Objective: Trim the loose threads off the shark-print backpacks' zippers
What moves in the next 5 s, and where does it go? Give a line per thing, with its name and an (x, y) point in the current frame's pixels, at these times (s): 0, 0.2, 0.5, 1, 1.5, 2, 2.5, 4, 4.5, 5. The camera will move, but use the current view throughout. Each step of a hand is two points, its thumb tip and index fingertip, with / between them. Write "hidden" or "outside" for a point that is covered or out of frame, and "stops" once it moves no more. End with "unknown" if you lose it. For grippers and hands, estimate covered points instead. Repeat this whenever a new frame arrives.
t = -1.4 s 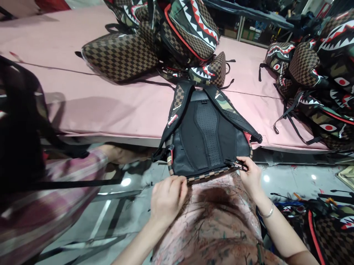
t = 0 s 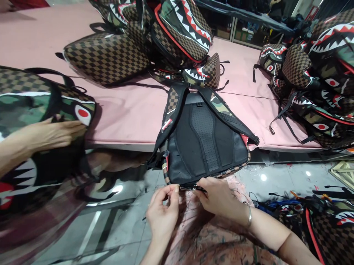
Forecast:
checkered shark-print backpack with black padded back: (206, 138) (200, 144) (199, 136) (199, 136) (183, 151) (182, 151) (184, 151) (186, 149) (190, 148) (187, 150)
small black thread snips: (194, 188) (205, 188) (264, 141) (250, 139) (234, 160) (246, 157) (243, 164) (240, 158) (234, 159) (224, 176)
right hand: (196, 192)/(198, 191) (199, 192)/(201, 190) (257, 144)/(257, 141) (241, 150)/(241, 145) (224, 174)/(222, 168) (244, 162)/(242, 157) (241, 172)/(239, 165) (238, 166)/(235, 160) (233, 169)/(230, 160) (223, 173)/(222, 173)

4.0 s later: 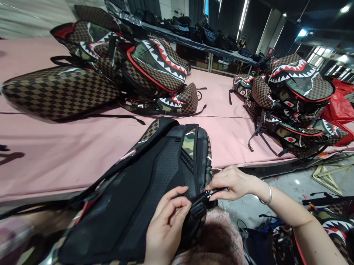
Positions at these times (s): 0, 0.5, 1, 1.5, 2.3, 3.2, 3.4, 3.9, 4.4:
checkered shark-print backpack with black padded back: (148, 195) (153, 192) (153, 192) (148, 194) (147, 194) (159, 189) (162, 188) (165, 184) (163, 188)
small black thread snips: (213, 192) (210, 192) (201, 213) (206, 187) (198, 189) (206, 230) (208, 197) (200, 210) (195, 218)
left hand: (187, 204)/(189, 207) (182, 194)/(179, 195) (198, 184)/(186, 196) (182, 185)/(178, 188) (186, 185)/(183, 191) (190, 186)/(181, 195) (189, 184)/(180, 191) (193, 189)/(192, 187) (194, 197)/(190, 204)
right hand: (210, 203)/(208, 195) (208, 205)/(206, 193) (200, 210)/(199, 210) (212, 189)/(208, 185) (203, 189)/(201, 185) (207, 223)/(198, 223) (202, 199)/(201, 194) (200, 198)/(200, 207) (196, 204)/(196, 212)

